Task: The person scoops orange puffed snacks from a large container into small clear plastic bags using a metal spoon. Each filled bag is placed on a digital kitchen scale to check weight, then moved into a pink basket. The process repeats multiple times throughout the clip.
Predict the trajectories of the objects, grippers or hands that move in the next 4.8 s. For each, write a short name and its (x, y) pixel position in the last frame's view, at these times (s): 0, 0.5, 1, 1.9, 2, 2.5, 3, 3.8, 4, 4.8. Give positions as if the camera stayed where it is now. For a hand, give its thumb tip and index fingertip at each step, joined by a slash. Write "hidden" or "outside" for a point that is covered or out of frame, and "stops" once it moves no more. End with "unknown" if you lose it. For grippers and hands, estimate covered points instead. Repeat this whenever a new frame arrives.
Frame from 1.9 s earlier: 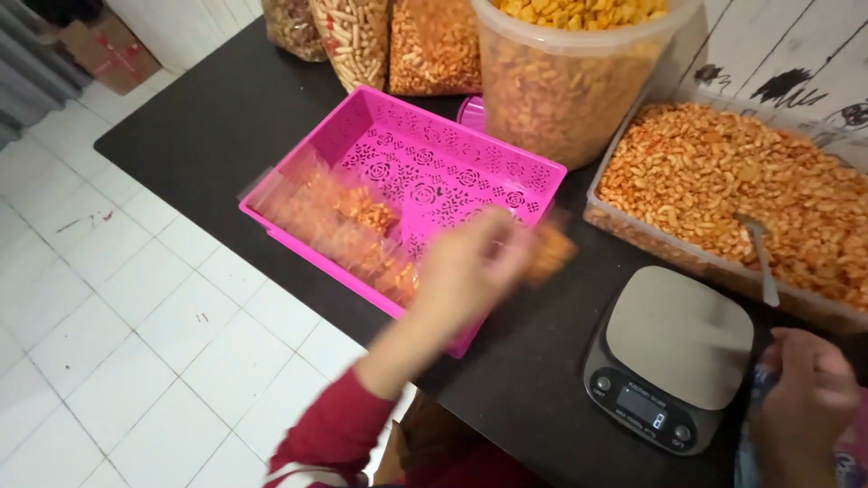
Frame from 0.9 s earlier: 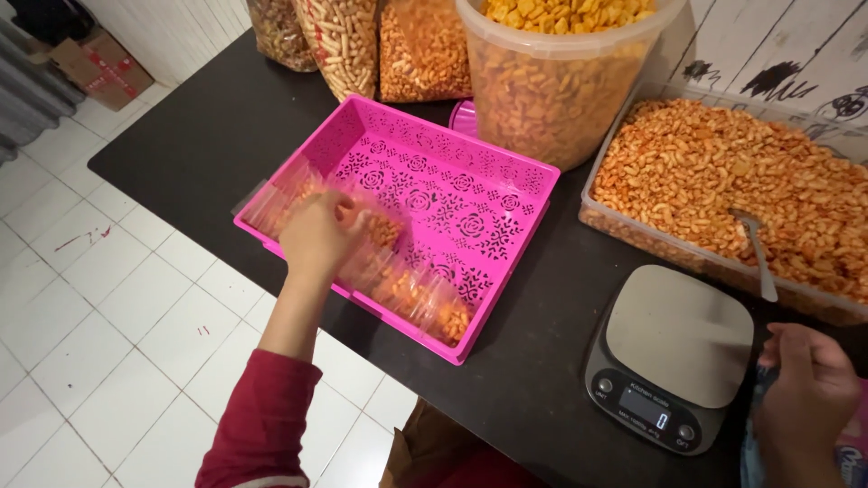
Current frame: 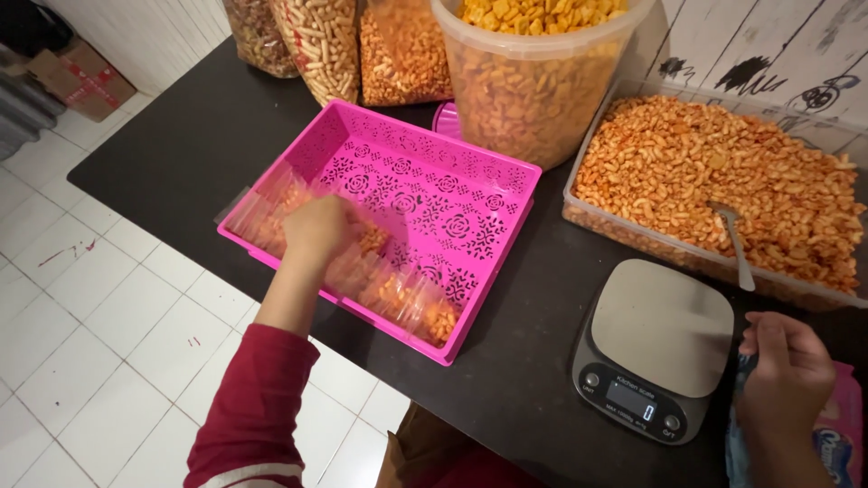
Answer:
small clear snack bag: hidden hidden hidden hidden outside outside outside (703, 154) (703, 164) (651, 149)
left hand: (350, 227)/(354, 237) (447, 231)/(445, 213) (635, 199)/(641, 190) (631, 204)/(632, 194) (630, 203)/(630, 194) (630, 203)/(633, 193) (713, 208)/(724, 175) (697, 170)/(675, 170) (704, 181)/(687, 173) (684, 156)/(668, 126)
right hand: (771, 316)/(752, 319) (761, 327)/(746, 319) (737, 311)/(732, 307) outside outside outside outside (751, 160)/(734, 153) (724, 168)/(707, 159) (733, 243)/(702, 240)

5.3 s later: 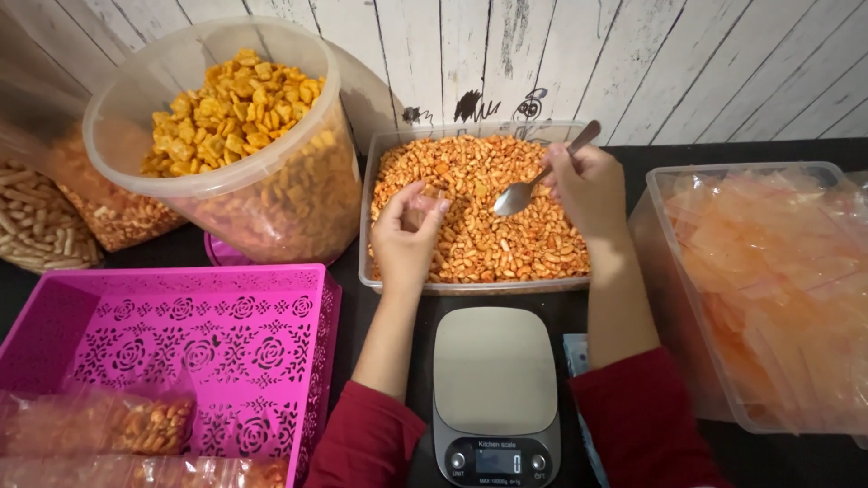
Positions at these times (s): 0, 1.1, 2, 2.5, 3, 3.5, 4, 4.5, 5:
metal spoon: (544, 171) (524, 170) (482, 194) (514, 174) (508, 162) (491, 194) (525, 167) (462, 192) (478, 195)
left hand: (452, 205)/(426, 184) (457, 217)/(422, 184) (447, 206)/(405, 177) (453, 213)/(413, 181) (453, 211)/(413, 180) (443, 205)/(403, 179) (451, 210)/(413, 181) (457, 213)/(421, 179) (440, 204)/(402, 179)
right hand: (550, 149)/(542, 164) (538, 150)/(523, 166) (486, 181)/(476, 190) (527, 155)/(514, 169) (525, 144)/(514, 155) (503, 176)/(493, 188) (541, 150)/(529, 162) (456, 182)/(452, 190) (484, 178)/(480, 189)

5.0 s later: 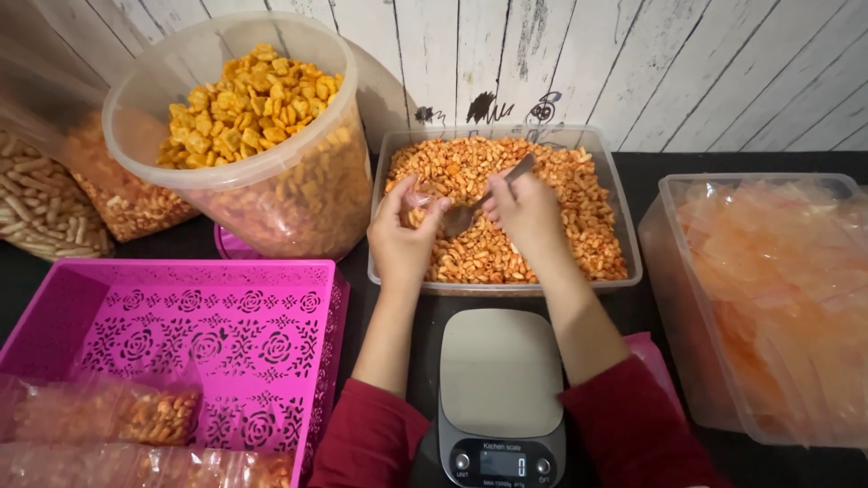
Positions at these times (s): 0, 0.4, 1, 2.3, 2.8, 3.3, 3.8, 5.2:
small clear snack bag: (422, 207) (421, 209) (442, 209) (491, 283) (505, 389) (495, 381) (495, 381) (377, 404)
metal spoon: (488, 195) (494, 198) (527, 163) (544, 277) stops
left hand: (451, 203)/(413, 177) (450, 204)/(413, 177) (470, 215)/(435, 180) (488, 249)/(486, 244) (489, 353)/(477, 348) (437, 317)/(436, 316) (438, 316)/(439, 318) (348, 404)/(355, 397)
right hand: (496, 178)/(491, 189) (508, 179)/(497, 191) (547, 141)/(535, 153) (522, 338)/(539, 260) (524, 350)/(521, 345) (556, 335)/(544, 350) (579, 331)/(561, 356) (585, 322)/(569, 347)

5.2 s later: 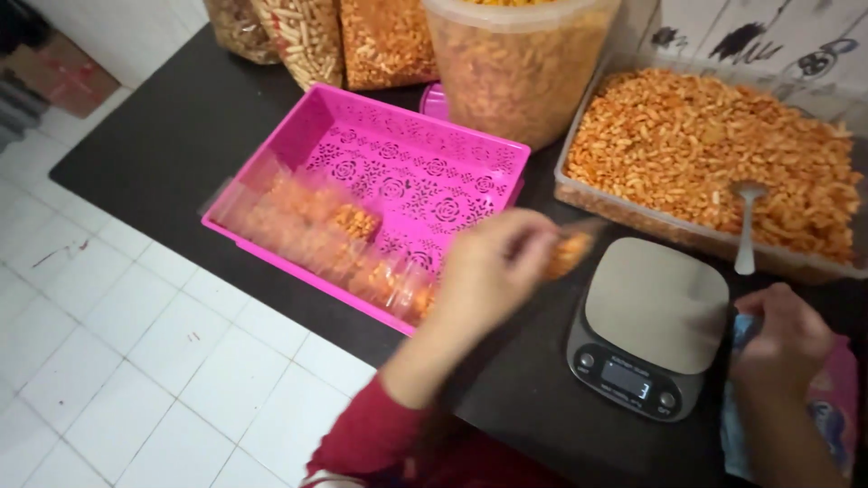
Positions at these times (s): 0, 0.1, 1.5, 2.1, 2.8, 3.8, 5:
small clear snack bag: (567, 249) (515, 243) (370, 215) stops
small clear snack bag: hidden hidden hidden hidden outside (696, 124) (653, 110)
left hand: (547, 237)/(553, 234) (491, 222)/(496, 207) (667, 218)/(662, 198) (624, 169)/(629, 165) (622, 172)/(630, 165) (685, 134)/(692, 123) (686, 124)/(666, 85)
right hand: (774, 289)/(742, 308) (776, 290)/(740, 307) (749, 302)/(731, 306) outside outside (722, 124)/(743, 81) (758, 205)/(735, 197)

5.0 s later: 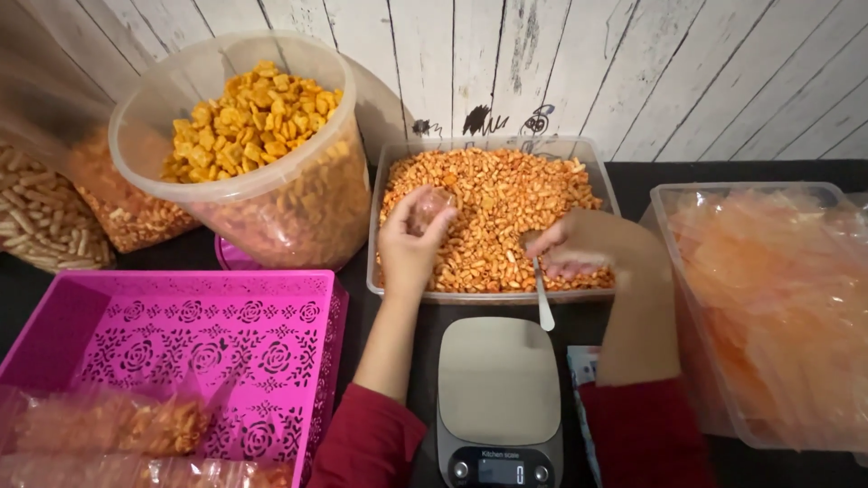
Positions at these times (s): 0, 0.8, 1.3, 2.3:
metal spoon: (538, 279) (515, 223) (519, 223) (525, 194)
right hand: (542, 263)/(527, 256) (527, 231)/(516, 224) (499, 243)/(495, 240) (535, 165)/(533, 185)

